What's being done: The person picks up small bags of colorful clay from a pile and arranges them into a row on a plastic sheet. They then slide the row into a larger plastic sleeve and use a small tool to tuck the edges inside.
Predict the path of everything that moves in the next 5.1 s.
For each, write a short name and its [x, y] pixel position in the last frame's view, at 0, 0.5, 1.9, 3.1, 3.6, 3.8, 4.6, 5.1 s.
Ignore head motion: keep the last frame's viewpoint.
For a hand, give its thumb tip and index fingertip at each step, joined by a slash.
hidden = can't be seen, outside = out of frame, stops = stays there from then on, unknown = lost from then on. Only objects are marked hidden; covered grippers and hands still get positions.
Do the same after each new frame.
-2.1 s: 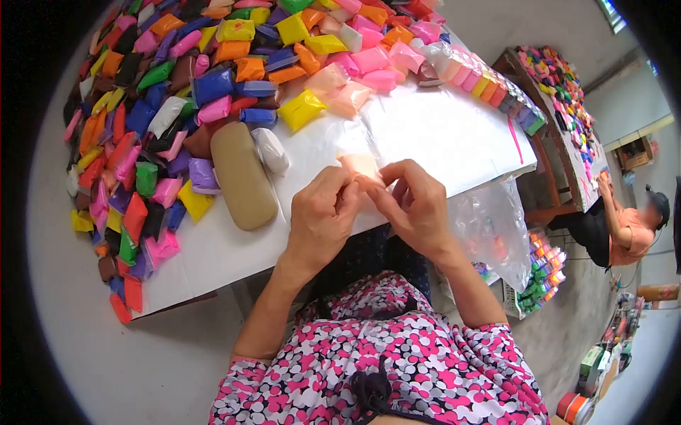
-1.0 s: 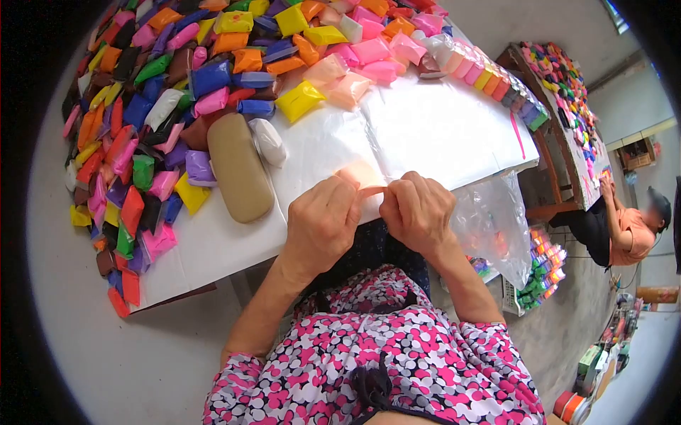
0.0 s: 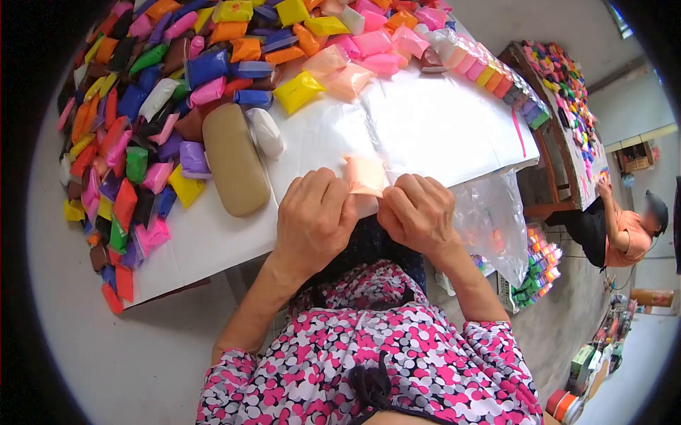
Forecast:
peach clay bag: [366, 175] [364, 169] [379, 169] [373, 166] [346, 173] [343, 174] [279, 125] [273, 120]
left hand: [347, 199]/[344, 192] [350, 194]/[348, 190] [359, 196]/[357, 193] [346, 164]/[371, 180] [310, 162]/[351, 156] [317, 162]/[345, 152] [252, 152]/[259, 101] [268, 149]/[268, 70]
right hand: [384, 199]/[399, 206] [383, 197]/[394, 197] [395, 198]/[405, 202] [371, 190]/[368, 147] [345, 201]/[344, 148] [348, 200]/[338, 148] [284, 152]/[286, 126] [283, 148]/[290, 129]

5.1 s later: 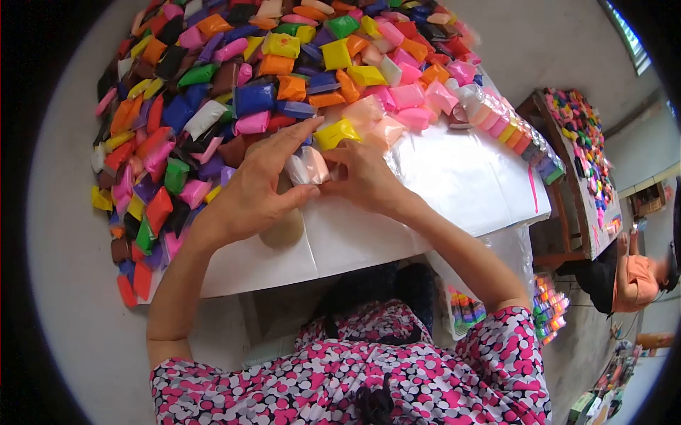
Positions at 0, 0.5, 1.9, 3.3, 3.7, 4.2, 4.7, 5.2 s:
peach clay bag: [315, 165] [325, 167] [406, 214] [417, 193] [406, 188] [419, 194] [424, 195] [418, 187]
white clay bag: [298, 169] [309, 171] [336, 170] stops
pink plastic tool: [533, 189] [533, 189] [533, 189] [533, 189] [533, 189] [533, 189] [531, 179] [445, 228]
left hand: [309, 193]/[317, 120] [304, 158]/[303, 115] [397, 209]/[399, 212] [415, 196]/[421, 201] [417, 204]/[417, 201] [432, 214]/[433, 209] [436, 211]/[435, 212] [429, 202]/[429, 205]
right hand: [320, 191]/[327, 173] [333, 183]/[333, 158] [417, 218]/[416, 187] [421, 210]/[428, 199] [417, 212]/[428, 206] [438, 231]/[446, 225] [533, 183]/[538, 183] [447, 240]/[448, 231]

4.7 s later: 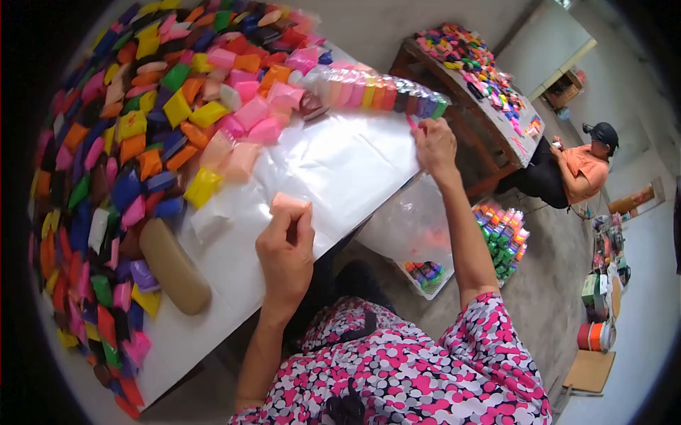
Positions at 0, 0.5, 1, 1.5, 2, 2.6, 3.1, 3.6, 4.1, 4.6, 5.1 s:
peach clay bag: [289, 205] [277, 202] [282, 210] [284, 212] [286, 212] [300, 213] [300, 211] [298, 209] [292, 209] [302, 214] [301, 213]
pink plastic tool: [414, 127] [321, 229] [310, 236] [309, 238] [307, 237] [310, 251] [312, 248] [309, 238] [309, 233] [310, 248] [313, 274]
left hand: [308, 215]/[307, 216] [294, 212]/[297, 213] [296, 222]/[297, 219] [299, 227]/[300, 223] [299, 231]/[303, 229] [296, 230]/[299, 226] [296, 229]/[298, 223] [300, 230]/[304, 227] [299, 229]/[303, 228] [298, 229]/[302, 226] [294, 223]/[299, 225]
right hand: [417, 131]/[423, 128] [330, 237]/[328, 228] [314, 239]/[317, 226] [311, 241]/[323, 239] [311, 243]/[320, 239] [317, 253]/[321, 245] [316, 254]/[322, 247] [314, 245]/[318, 237] [317, 242]/[317, 232] [325, 255]/[323, 244] [326, 278]/[321, 270]

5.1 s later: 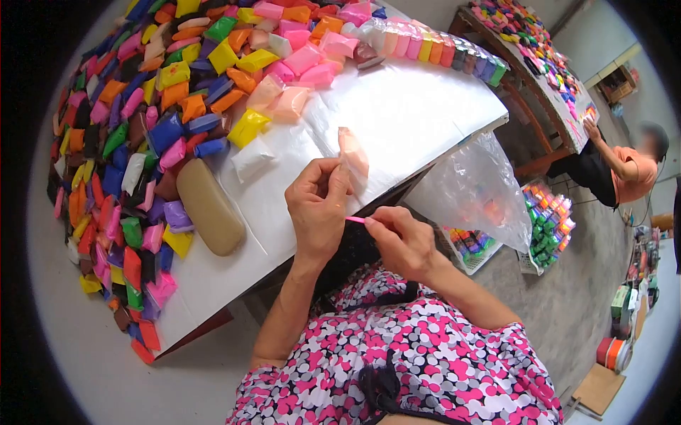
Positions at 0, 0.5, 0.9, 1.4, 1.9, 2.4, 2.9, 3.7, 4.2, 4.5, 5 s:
peach clay bag: [353, 153] [354, 152] [353, 146] [355, 151] [349, 151] [353, 155] [355, 158] [354, 162] [340, 170] stops
pink plastic tool: [360, 220] [364, 184] [367, 176] [401, 122] [388, 136] stops
left hand: [345, 163]/[350, 166] [346, 166]/[350, 163] [351, 169]/[353, 164] [345, 162]/[348, 163] [342, 163]/[350, 165] [351, 165]/[353, 163] [351, 168]/[355, 167] [341, 149]/[345, 154] [318, 150]/[323, 147] [334, 152]/[329, 143] [323, 149]/[326, 151]
right hand: [373, 227]/[369, 216] [374, 200]/[374, 190] [373, 187]/[374, 178] [408, 140]/[409, 132] [355, 210]/[338, 199] [366, 220]/[351, 206] [386, 246]/[397, 241] [374, 194]/[392, 175] [361, 155]/[364, 148] [360, 149]/[364, 148] [348, 148]/[352, 154]

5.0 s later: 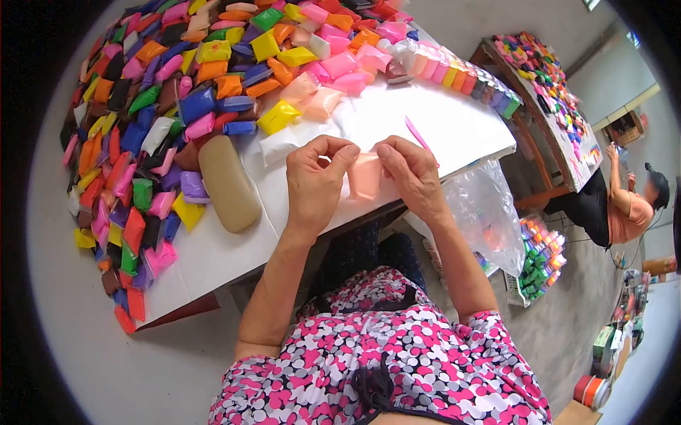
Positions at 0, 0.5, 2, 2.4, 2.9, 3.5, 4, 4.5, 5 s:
peach clay bag: [364, 174] [364, 173] [353, 184] [354, 186] [357, 179] [350, 167] [356, 153] [354, 150] [350, 150]
left hand: [353, 148]/[355, 150] [350, 145]/[351, 152] [347, 148]/[351, 164] [355, 154]/[355, 170] [348, 149]/[354, 151] [352, 175]/[354, 175] [350, 180]/[348, 178] [351, 176]/[350, 181] [340, 170]/[344, 177]
right hand: [376, 150]/[376, 157] [368, 192]/[367, 170] [362, 197]/[367, 181] [361, 205]/[358, 192] [360, 184]/[367, 164] [354, 152]/[354, 148] [368, 125]/[370, 146] [372, 136]/[379, 151] [345, 150]/[363, 150]

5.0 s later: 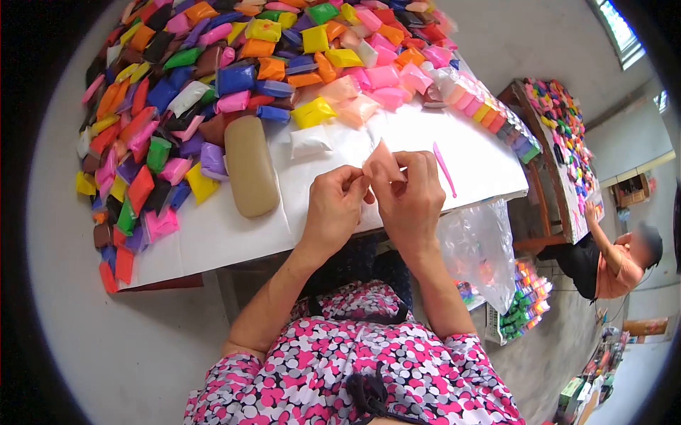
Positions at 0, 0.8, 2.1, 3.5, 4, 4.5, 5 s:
peach clay bag: [383, 164] [351, 155] [291, 141] [292, 154] stops
white clay bag: [311, 141] hidden [274, 145] [279, 157] [277, 159] [279, 162] [281, 165]
left hand: [368, 181]/[369, 187] [304, 149]/[314, 118] [284, 164]/[272, 109] [289, 168]/[298, 133] [292, 169]/[295, 133] [296, 169]/[297, 139] [297, 168]/[303, 142]
right hand: [381, 163]/[398, 167] [350, 167]/[364, 156] [298, 162]/[306, 153] [302, 171]/[306, 163] [299, 172]/[308, 165] [327, 170]/[325, 153] [411, 84]/[417, 82]

